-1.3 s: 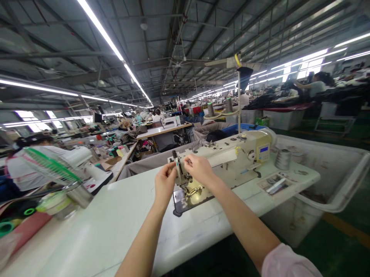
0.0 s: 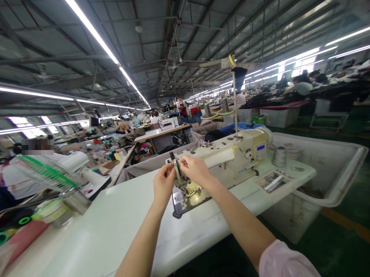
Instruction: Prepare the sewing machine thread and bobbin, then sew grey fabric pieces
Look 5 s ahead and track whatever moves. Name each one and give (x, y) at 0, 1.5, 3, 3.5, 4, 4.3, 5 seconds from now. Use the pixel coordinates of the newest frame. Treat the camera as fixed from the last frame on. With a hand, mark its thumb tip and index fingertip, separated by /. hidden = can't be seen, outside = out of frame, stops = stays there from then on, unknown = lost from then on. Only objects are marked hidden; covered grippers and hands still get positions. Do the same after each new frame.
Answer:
grey sewing thread: (177, 163) (173, 188) (175, 236) (184, 239) (189, 229) (184, 236) (183, 234)
small thread snips: hidden (191, 180) (205, 217) hidden hidden hidden hidden
left hand: (176, 168)/(176, 165) (161, 192)/(161, 201) (140, 265)/(141, 268) (188, 221)/(197, 216) (188, 214)/(190, 215) (188, 212)/(190, 214) (184, 212)/(188, 213)
right hand: (182, 164)/(181, 165) (181, 181)/(181, 180) (192, 210)/(191, 217) (191, 223)/(190, 229) (206, 201)/(207, 205) (197, 198)/(196, 206) (187, 214)/(187, 218)

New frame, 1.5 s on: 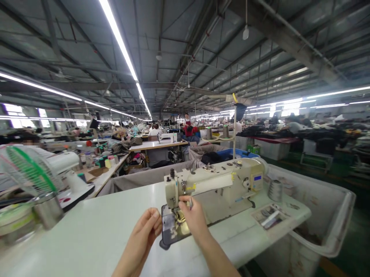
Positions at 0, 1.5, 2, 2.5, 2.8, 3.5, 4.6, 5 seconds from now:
grey sewing thread: (172, 209) (165, 273) outside (182, 265) (175, 274) (175, 271) outside outside
small thread snips: (190, 203) (202, 251) hidden hidden hidden hidden hidden (185, 248)
left hand: (160, 212)/(157, 223) outside (183, 254)/(193, 248) (184, 244)/(185, 247) (184, 242)/(184, 245) (180, 242)/(183, 244) (177, 232)/(175, 237) (174, 222)/(172, 226)
right hand: (180, 203)/(179, 202) (188, 240)/(185, 249) (186, 258)/(183, 266) (204, 232)/(203, 236) (195, 226)/(192, 236) (181, 245)/(180, 251) (171, 242)/(174, 245) (176, 247)/(180, 257)

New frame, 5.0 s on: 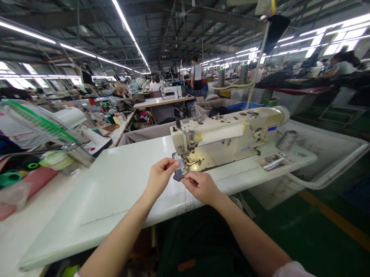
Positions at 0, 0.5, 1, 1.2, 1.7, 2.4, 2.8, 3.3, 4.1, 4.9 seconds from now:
grey sewing thread: (188, 200) (191, 195) (186, 196) (184, 195) (165, 202) (174, 191) (172, 191) (173, 189) (173, 188) (166, 186)
small thread snips: (190, 180) (192, 174) (194, 168) (194, 170) (198, 165) (196, 168) (196, 168) (203, 160) (198, 160) (192, 160)
left hand: (179, 163)/(178, 166) (180, 164)/(180, 169) (182, 162)/(183, 165) (182, 162)/(183, 165) (184, 162)/(185, 161) (188, 161)/(186, 157) (185, 159)/(183, 162) (186, 160)/(184, 164) (184, 157)/(184, 161) (183, 164)/(180, 168)
right hand: (183, 180)/(186, 185) (188, 167)/(189, 171) (180, 169)/(180, 164) (180, 168)/(185, 170) (185, 160)/(185, 163) (187, 163)/(182, 164) (185, 165)/(183, 169) (191, 158)/(187, 157) (185, 158)/(184, 157) (184, 158)/(183, 161)

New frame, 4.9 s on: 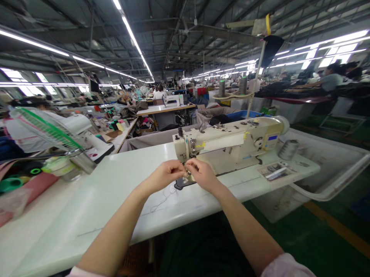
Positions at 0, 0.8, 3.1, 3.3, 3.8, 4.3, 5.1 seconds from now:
grey sewing thread: (168, 195) (171, 195) (175, 196) (178, 196) (180, 196) stops
small thread snips: (195, 168) (196, 167) hidden (206, 164) (204, 165) (206, 165) (198, 175)
left hand: (186, 173)/(182, 177) (185, 165)/(183, 170) (180, 163)/(179, 167) (183, 167)/(181, 171) (185, 167)/(184, 171) (185, 169)/(186, 172) (187, 169)/(189, 172)

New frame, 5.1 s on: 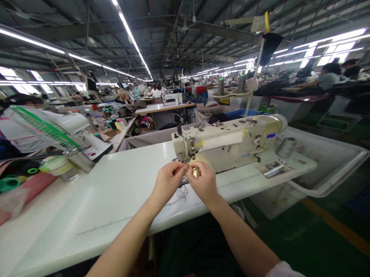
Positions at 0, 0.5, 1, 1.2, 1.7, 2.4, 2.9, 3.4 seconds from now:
small thread snips: (197, 172) (209, 164) (201, 168) (201, 168) (202, 166) (203, 173) (206, 173) (201, 170)
right hand: (193, 169)/(190, 169) (197, 164)/(197, 165) (191, 165)/(189, 169) (190, 165)/(189, 170) (194, 162)/(193, 165) (195, 162)/(195, 165) (202, 155)/(199, 159) (189, 163)/(190, 171)

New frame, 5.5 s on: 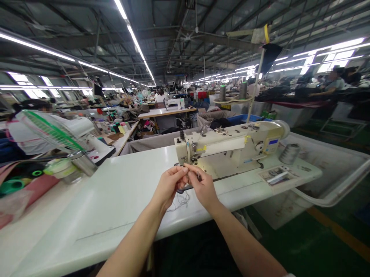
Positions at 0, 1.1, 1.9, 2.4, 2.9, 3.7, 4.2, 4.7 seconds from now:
small thread snips: (198, 176) (194, 173) (197, 170) (197, 171) (198, 169) (203, 167) (205, 171) (209, 175)
left hand: (189, 169)/(186, 176) (181, 165)/(179, 168) (184, 168)/(182, 173) (186, 169)/(182, 170) (185, 170)/(185, 168) (180, 167)/(178, 169) (174, 168)/(174, 170) (159, 168)/(158, 166)
right hand: (189, 172)/(185, 166) (185, 171)/(183, 174) (184, 167)/(188, 169) (184, 169)/(188, 170) (184, 166)/(188, 168) (191, 161)/(195, 165) (196, 165)/(196, 166) (199, 173)/(199, 173)

